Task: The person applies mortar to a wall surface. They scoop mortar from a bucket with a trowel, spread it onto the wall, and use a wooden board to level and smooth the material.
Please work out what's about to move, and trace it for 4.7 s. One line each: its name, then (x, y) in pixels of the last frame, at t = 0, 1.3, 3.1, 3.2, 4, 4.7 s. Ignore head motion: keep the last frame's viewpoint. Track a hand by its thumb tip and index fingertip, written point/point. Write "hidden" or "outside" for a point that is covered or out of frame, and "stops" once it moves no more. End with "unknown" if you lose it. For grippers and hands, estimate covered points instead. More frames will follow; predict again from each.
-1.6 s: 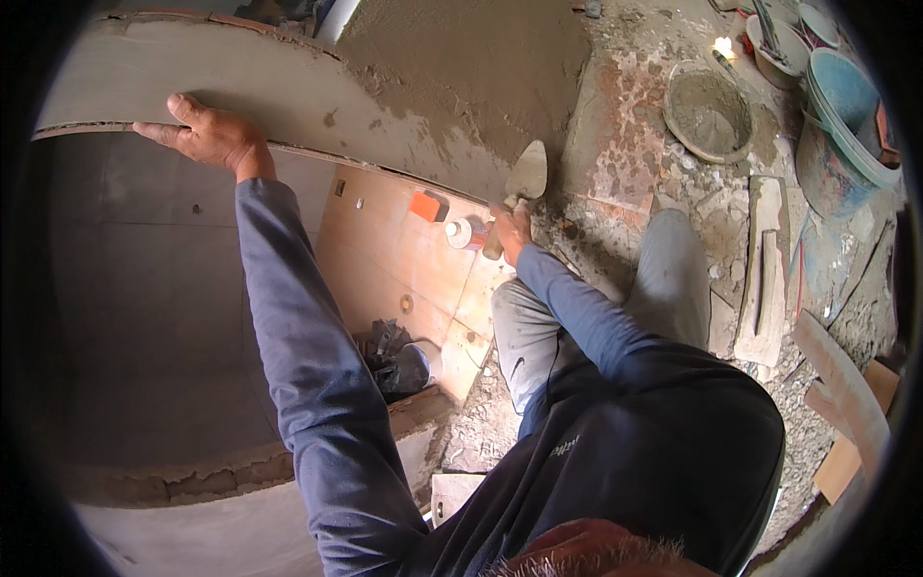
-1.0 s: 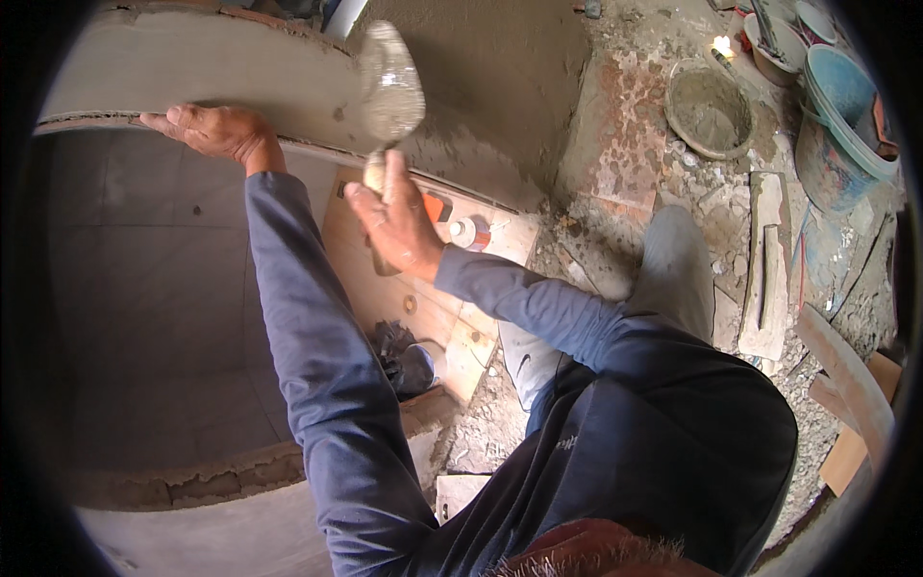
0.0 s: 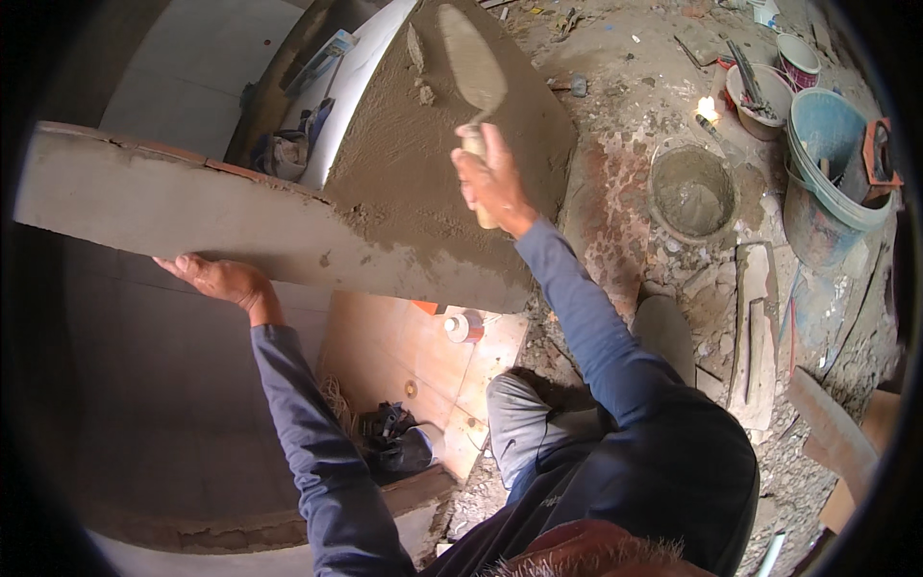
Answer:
metal trowel with wooden handle: (480, 98) (452, 32) (406, 121) (394, 145) (658, 176) (708, 215)
left hand: (185, 258)/(185, 233) (180, 281)/(158, 282) (179, 261)/(161, 250) (179, 258)/(162, 246) (183, 268)/(171, 250) (177, 256)/(169, 247)
right hand: (452, 147)/(467, 136) (456, 24)/(465, 38) (428, 136)/(434, 157) (421, 162)/(428, 180) (667, 192)/(673, 185) (725, 220)/(725, 215)

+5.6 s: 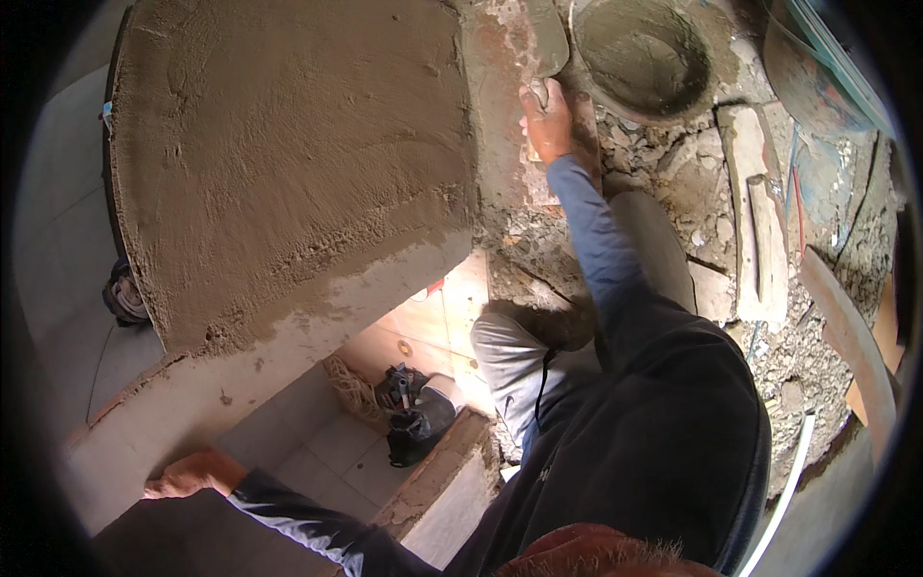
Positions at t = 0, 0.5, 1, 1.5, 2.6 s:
metal trowel with wooden handle: (547, 65) (523, 42) (479, 67) (488, 81) hidden
left hand: (140, 484)/(127, 466) (144, 490)/(134, 475) (148, 495)/(138, 481) (145, 490)/(137, 470) (152, 491)/(147, 486)
right hand: (526, 90)/(534, 86) (508, 60)/(515, 57) (465, 88)/(485, 82) (489, 107)/(488, 106) (521, 56)/(517, 47)

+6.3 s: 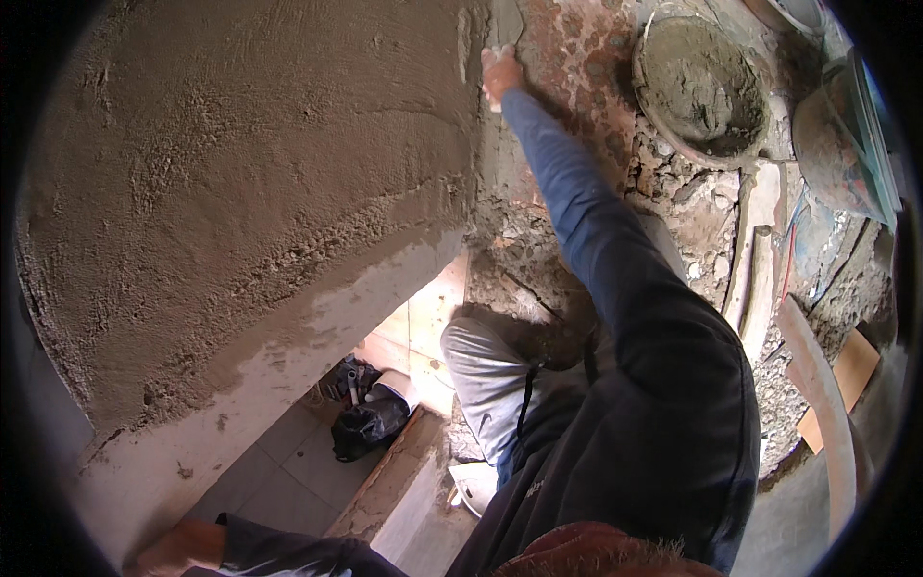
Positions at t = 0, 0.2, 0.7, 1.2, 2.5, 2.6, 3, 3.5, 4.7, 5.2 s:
metal trowel with wooden handle: (505, 36) (497, 66) (577, 59) (679, 65) (664, 37) (527, 37) (710, 74) (690, 87) (706, 60) (711, 96)
right hand: (491, 51)/(505, 52) (478, 84)/(487, 89) (594, 118)/(596, 88) (714, 91)/(712, 89) (606, 72)/(637, 72) (531, 100)/(553, 86) (726, 117)/(732, 104) (707, 128)/(710, 123) (732, 92)/(738, 79) (726, 129)/(736, 128)

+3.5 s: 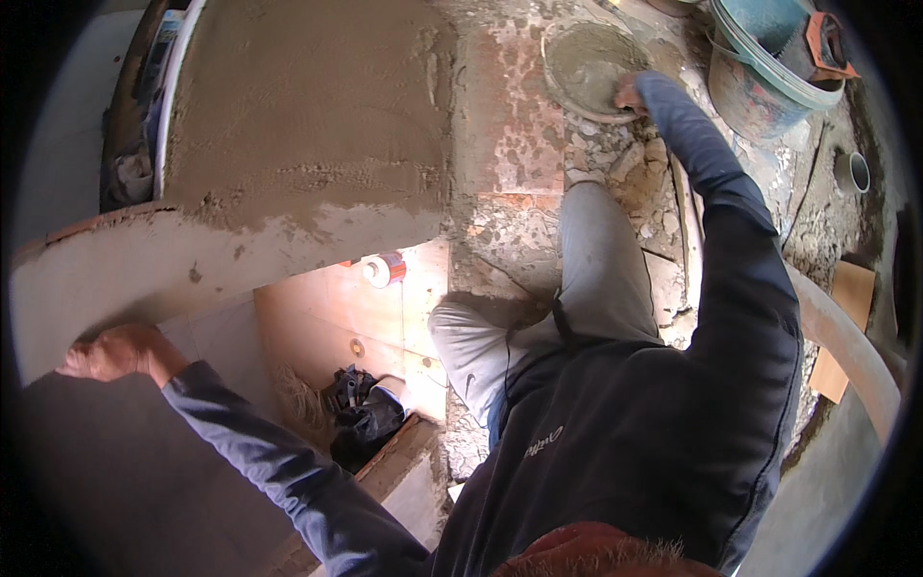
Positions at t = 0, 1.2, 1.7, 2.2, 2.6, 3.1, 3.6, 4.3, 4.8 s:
metal trowel with wooden handle: (611, 84) (608, 54) (626, 88) (571, 89) (447, 153) (623, 65) (617, 88) (558, 98) (634, 74)
right hand: (619, 103)/(624, 101) (618, 64)/(628, 56) (636, 101)/(646, 99) (582, 100)/(572, 112) (451, 177)/(456, 171) (640, 75)/(646, 69) (628, 96)/(636, 105) (520, 108)/(535, 96) (619, 102)/(632, 92)

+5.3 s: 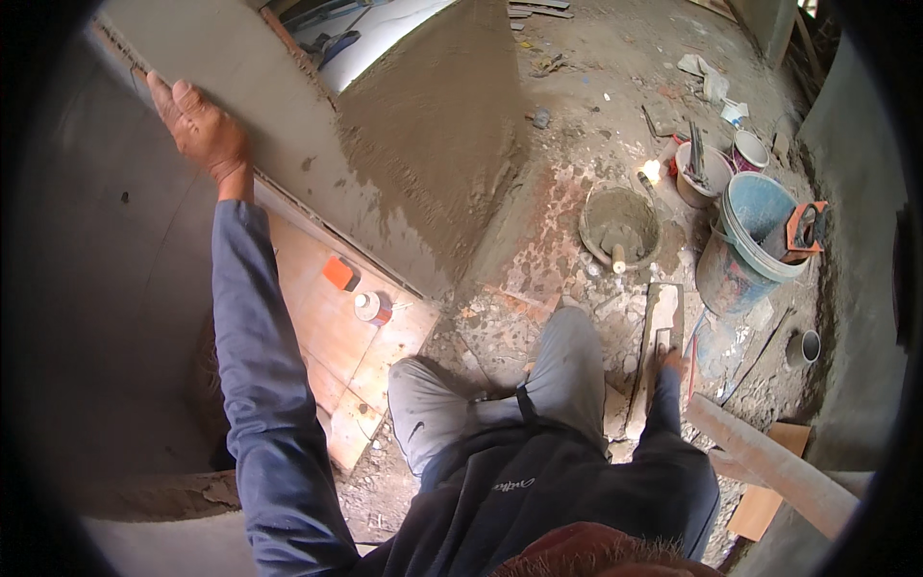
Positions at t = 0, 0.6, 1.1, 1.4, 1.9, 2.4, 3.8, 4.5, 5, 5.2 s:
long wooden plastering float: (659, 353) (671, 345) (548, 185) (392, 233) (335, 188) (345, 184) (422, 73) (416, 104) (398, 100) (362, 158)
left hand: (187, 93)/(168, 85) (198, 94)/(188, 69) unknown
right hand: (687, 340)/(701, 341) (669, 341)/(689, 332) (542, 209)/(555, 189) (410, 264)/(427, 232) (366, 229)/(380, 193) (368, 221)/(387, 194) (430, 21)/(446, 24) (420, 76)/(435, 81) (413, 73)/(426, 82) (372, 174)/(394, 162)

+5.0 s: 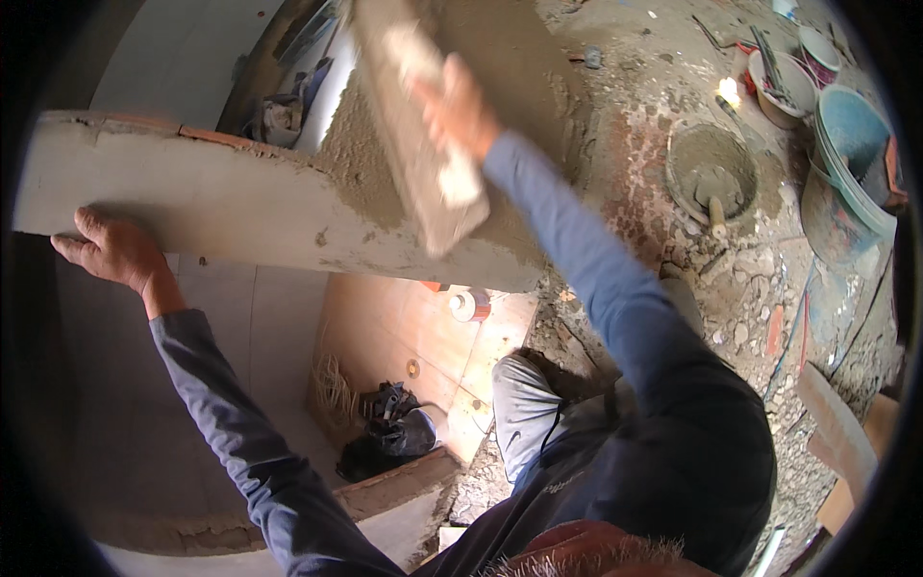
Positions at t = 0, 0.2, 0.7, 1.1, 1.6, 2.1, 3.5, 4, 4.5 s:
long wooden plastering float: (415, 108) (403, 186) (466, 36) (509, 34) (487, 32) (448, 90) (514, 240) (476, 189) (533, 219)
left hand: (82, 205)/(57, 232) (87, 203)/(64, 229) (80, 224)/(64, 237) (83, 217)/(66, 238) (79, 224)/(64, 238) (83, 213)/(64, 231) (71, 231)/(73, 230) unknown
right hand: (411, 77)/(440, 75) (411, 211)/(439, 179) outside outside/(523, 6) outside (453, 55)/(473, 62) (526, 223)/(532, 232) (478, 210)/(500, 212) (532, 224)/(549, 224)

